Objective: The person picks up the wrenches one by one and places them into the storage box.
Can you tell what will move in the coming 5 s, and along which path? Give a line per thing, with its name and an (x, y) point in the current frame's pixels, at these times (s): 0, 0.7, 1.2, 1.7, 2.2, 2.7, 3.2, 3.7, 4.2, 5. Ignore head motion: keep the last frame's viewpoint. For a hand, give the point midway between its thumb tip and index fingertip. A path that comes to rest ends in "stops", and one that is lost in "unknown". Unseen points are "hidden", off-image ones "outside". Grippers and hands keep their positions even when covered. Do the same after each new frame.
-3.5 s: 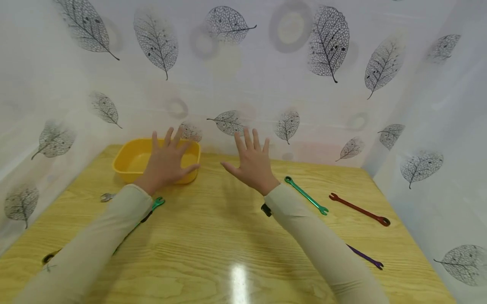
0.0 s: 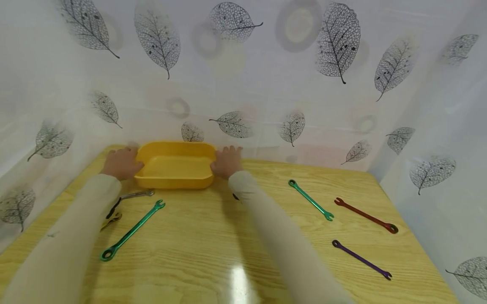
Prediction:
yellow plastic storage box: (176, 165) (191, 168) (200, 171) (212, 175) (217, 176) (219, 178) (221, 180) (221, 180) (223, 183) (225, 191)
left hand: (138, 155) (155, 160) (163, 164) (174, 167) (179, 169) (181, 171) (183, 173) (182, 175) (184, 176) (185, 183)
right hand: (216, 158) (232, 164) (242, 168) (251, 167) (256, 171) (258, 173) (259, 175) (260, 176) (263, 180) (267, 188)

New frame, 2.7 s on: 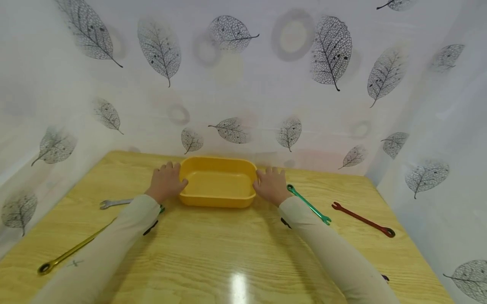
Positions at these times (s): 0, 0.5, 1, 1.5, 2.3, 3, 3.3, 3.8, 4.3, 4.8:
yellow plastic storage box: (218, 182) (219, 184) (220, 184) (221, 187) (224, 195) (226, 202) (228, 206) (231, 211) (232, 213) (232, 215)
left hand: (181, 175) (182, 178) (182, 179) (183, 180) (184, 187) (185, 199) (184, 202) (185, 206) (187, 208) (187, 210)
right hand: (256, 177) (257, 179) (258, 180) (261, 184) (265, 191) (270, 199) (272, 203) (276, 208) (278, 211) (279, 212)

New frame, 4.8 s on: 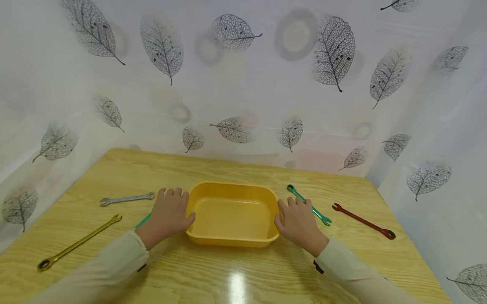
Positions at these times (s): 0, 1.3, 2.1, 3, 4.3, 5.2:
left hand: (188, 209) (205, 182) (210, 181) stops
right hand: (280, 213) (279, 203) (275, 205) (275, 205) (295, 197) (333, 215)

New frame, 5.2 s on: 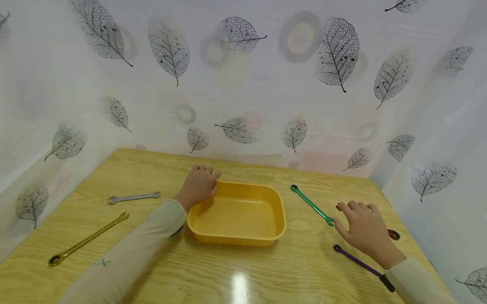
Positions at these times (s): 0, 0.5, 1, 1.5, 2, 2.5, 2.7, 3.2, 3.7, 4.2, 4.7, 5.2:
purple wrench: (363, 265) (363, 265) (363, 265) (361, 263) (361, 263) (359, 261) (357, 258) (353, 256) stops
right hand: (337, 214) (344, 234) (349, 252) (356, 264) (357, 266) (356, 264) (353, 262) (345, 258) (350, 260) (357, 261) stops

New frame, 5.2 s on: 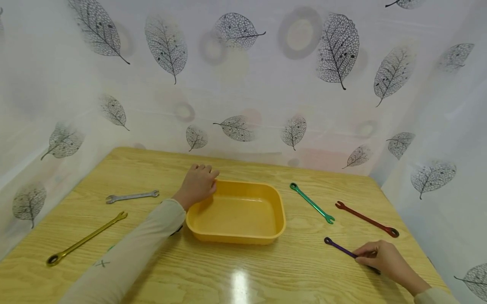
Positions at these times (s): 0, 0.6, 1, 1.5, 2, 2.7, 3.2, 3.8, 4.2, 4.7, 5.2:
purple wrench: (352, 255) (352, 254) (352, 254) (346, 247) (337, 244) (336, 243) (337, 242) (334, 238) (333, 236) (332, 223) (326, 202)
right hand: (355, 259) (355, 259) (358, 260) (351, 254) (341, 250) (338, 247) (339, 247) (339, 244) (339, 241) (339, 228) (334, 207)

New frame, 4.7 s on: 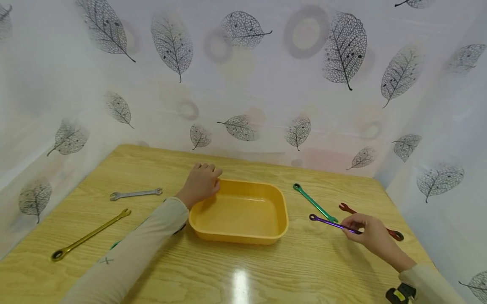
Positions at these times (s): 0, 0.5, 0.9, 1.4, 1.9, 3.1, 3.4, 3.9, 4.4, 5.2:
purple wrench: (336, 225) (330, 203) (313, 192) (289, 188) (270, 188) (244, 195) (240, 195) (237, 196) (235, 196) (234, 192)
right hand: (343, 230) (338, 208) (320, 197) (297, 191) (278, 191) (251, 196) (247, 196) (243, 198) (241, 197) (241, 194)

